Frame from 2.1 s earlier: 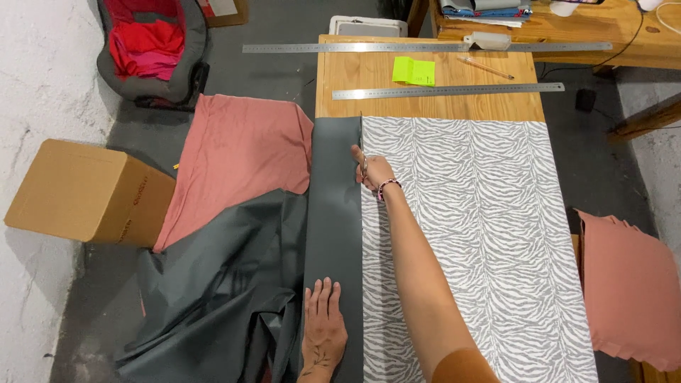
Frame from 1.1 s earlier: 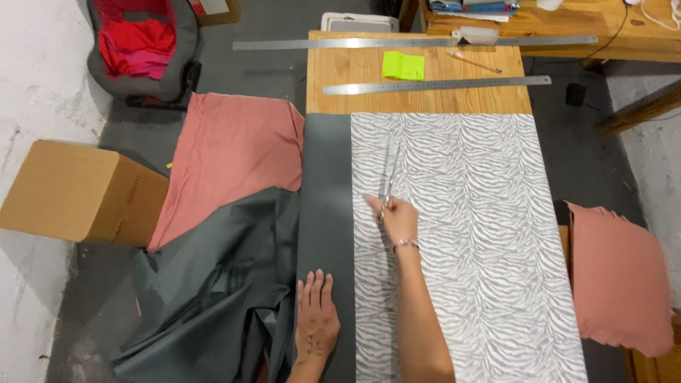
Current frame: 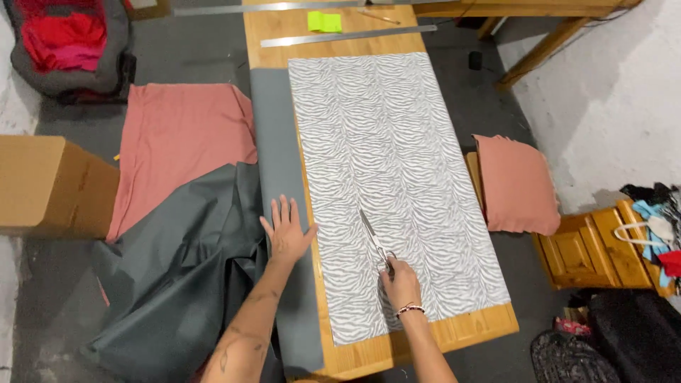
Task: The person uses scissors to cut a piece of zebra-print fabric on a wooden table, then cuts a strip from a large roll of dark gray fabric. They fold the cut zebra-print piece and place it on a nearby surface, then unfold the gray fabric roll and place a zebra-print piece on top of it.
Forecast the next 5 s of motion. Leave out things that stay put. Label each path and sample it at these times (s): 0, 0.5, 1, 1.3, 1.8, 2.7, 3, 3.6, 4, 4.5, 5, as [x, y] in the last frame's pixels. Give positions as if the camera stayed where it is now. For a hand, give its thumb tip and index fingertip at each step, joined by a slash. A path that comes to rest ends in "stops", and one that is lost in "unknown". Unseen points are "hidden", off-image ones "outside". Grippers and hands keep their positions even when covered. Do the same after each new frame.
metal scissors: [378, 245] [382, 257] [385, 268] [390, 275] [442, 307] [483, 215] [444, 171] [395, 70] [377, 41] stops
large dark gray fabric: [202, 274] [193, 277] [193, 265] [170, 291] stops
left hand: [317, 226]/[293, 201] [274, 260]/[266, 249] [155, 298]/[134, 288] [283, 332]/[278, 315] [431, 337]/[421, 319] [484, 236]/[448, 226] [474, 234]/[441, 223] [444, 206]/[414, 220] [404, 210]/[394, 225] [327, 183]/[319, 185] [318, 177]/[307, 189]
right hand: [383, 272]/[389, 259] [384, 287]/[390, 271] [388, 294]/[393, 282] [392, 297]/[401, 295] [458, 323]/[455, 317] [494, 228]/[492, 224] [456, 188]/[462, 185] [401, 74]/[406, 74] [392, 41]/[387, 37] [463, 127]/[451, 146] [475, 155]/[462, 156]

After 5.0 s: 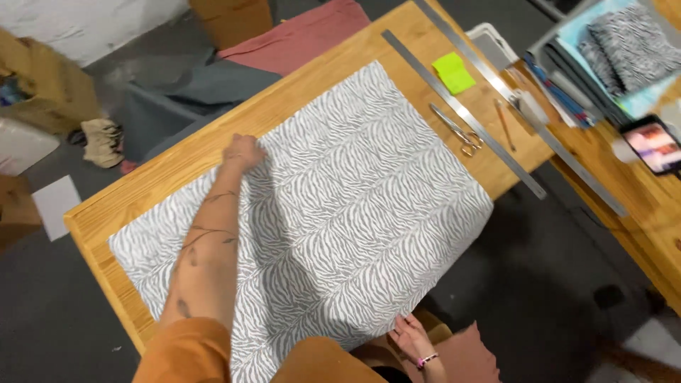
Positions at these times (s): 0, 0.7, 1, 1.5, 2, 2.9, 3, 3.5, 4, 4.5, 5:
light gray zebra-print fabric: [314, 223] [225, 211] [89, 129] [266, 238] [272, 263] [297, 252] [302, 237] [325, 235] [320, 238] [344, 256] outside
left hand: [267, 150]/[255, 147] outside outside [198, 363]/[200, 358] outside/[202, 375] [321, 312]/[315, 292] [346, 301]/[348, 283] [381, 306]/[361, 264] [320, 281]/[294, 260] [303, 277]/[293, 263] [471, 183]/[456, 174]
right hand: [398, 317]/[395, 303] [435, 148]/[437, 129] [389, 3]/outside [406, 211]/[411, 213] [420, 225]/[416, 225] [347, 247]/[337, 228] [377, 227]/[360, 217] [382, 231]/[389, 221] [380, 232]/[405, 209] [378, 248]/[387, 228] [558, 181]/[569, 151]

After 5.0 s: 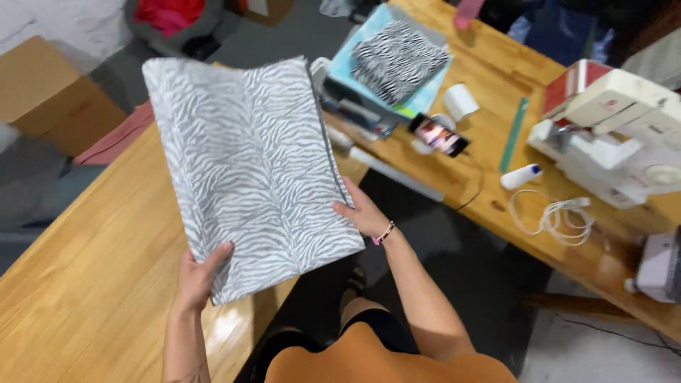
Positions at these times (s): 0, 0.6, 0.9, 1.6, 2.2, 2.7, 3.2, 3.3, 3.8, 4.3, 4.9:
light gray zebra-print fabric: [253, 170] [385, 50] [379, 70] [383, 38] [410, 61] stops
black-and-white zebra-print piece: [399, 62] hidden hidden [469, 36] [425, 2] [370, 65] stops
left hand: [235, 243]/[223, 237] [380, 78]/[368, 74] [380, 66]/[377, 70] [386, 45]/[387, 42] [366, 93]/[347, 101] [327, 213]/[321, 210] [282, 262]/[279, 261] [279, 284]/[271, 280] outside outside outside
right hand: [327, 206]/[334, 175] [429, 76]/[451, 60] [440, 87]/[440, 89] [455, 43]/[470, 26] [461, 20]/[477, 3] [379, 155]/[371, 140] [328, 231]/[320, 223] [300, 254]/[289, 243] outside/[101, 361] outside outside

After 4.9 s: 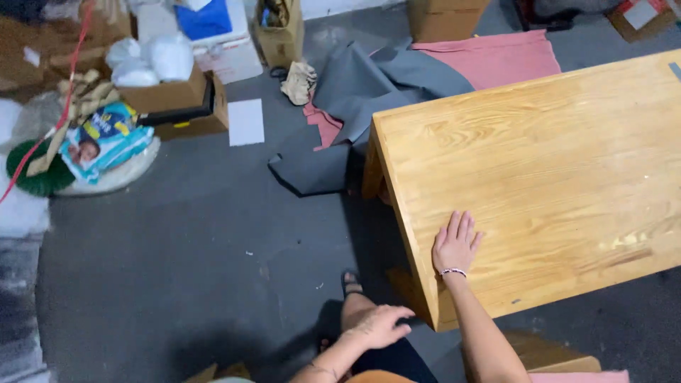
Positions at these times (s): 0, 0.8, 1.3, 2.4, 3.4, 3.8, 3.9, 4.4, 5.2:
large dark gray fabric: [356, 101] [391, 83] [397, 76] [479, 28] [480, 129] [496, 125] [500, 121] [484, 116] [512, 83]
left hand: [410, 327]/[414, 313] [353, 128]/[349, 137] [366, 113]/[359, 121] [446, 206]/[451, 211] [497, 210]/[456, 195] [518, 226]/[490, 198] [524, 223]/[492, 199] [528, 207]/[481, 204] [514, 117]/[472, 88]
right hand: [442, 230]/[457, 212] [440, 234]/[460, 222] [428, 241]/[445, 240] [556, 199]/[558, 198] [522, 286]/[519, 273] [527, 189]/[525, 188] [519, 180]/[514, 184] [510, 126]/[513, 139] [576, 60]/[572, 59]

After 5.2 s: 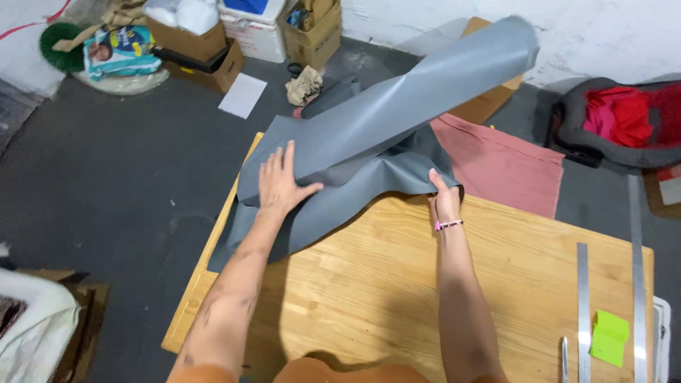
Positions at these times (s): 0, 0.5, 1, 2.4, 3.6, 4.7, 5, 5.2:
large dark gray fabric: [346, 160] [372, 138] [293, 284] [356, 321] [515, 377] outside stops
left hand: [322, 188]/[289, 141] [238, 38]/[247, 32] [92, 173]/[112, 154] [136, 291]/[129, 281] outside/[390, 360] outside outside outside
right hand: [426, 172]/[438, 172] [675, 199]/[656, 180] outside outside outside outside outside outside

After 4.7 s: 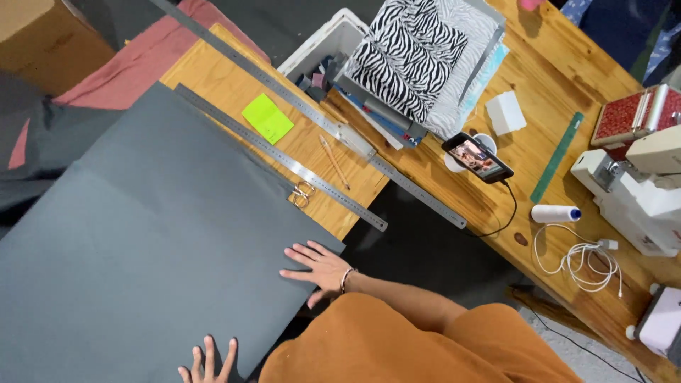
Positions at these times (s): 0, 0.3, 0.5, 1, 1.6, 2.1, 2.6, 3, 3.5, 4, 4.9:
black-and-white zebra-print piece: [408, 59] [408, 59] [408, 59] [408, 59] [423, 35] [425, 45] [225, 108] [174, 246] [179, 258] [161, 276] [153, 268]
black-and-white zebra-print piece: hidden hidden hidden hidden hidden hidden hidden hidden [110, 227] [43, 295] [43, 295]
left hand: [248, 364]/[233, 337] [240, 368]/[234, 342] [235, 363]/[234, 341] [242, 267]/[237, 243] [357, 70]/[339, 68] [382, 41]/[376, 54] [205, 152]/[231, 154] [89, 312]/[109, 306] [186, 284]/[178, 279] [158, 253]/[116, 212] [52, 340]/[55, 331]
right hand: [308, 307]/[281, 270] [312, 278]/[284, 272] [314, 278]/[285, 271] [368, 150]/[369, 133] [415, 88]/[422, 59] [425, 91]/[423, 69] [249, 228]/[250, 174] [244, 217]/[253, 196] [249, 234]/[245, 208] [240, 241]/[229, 246] [204, 233]/[203, 224]

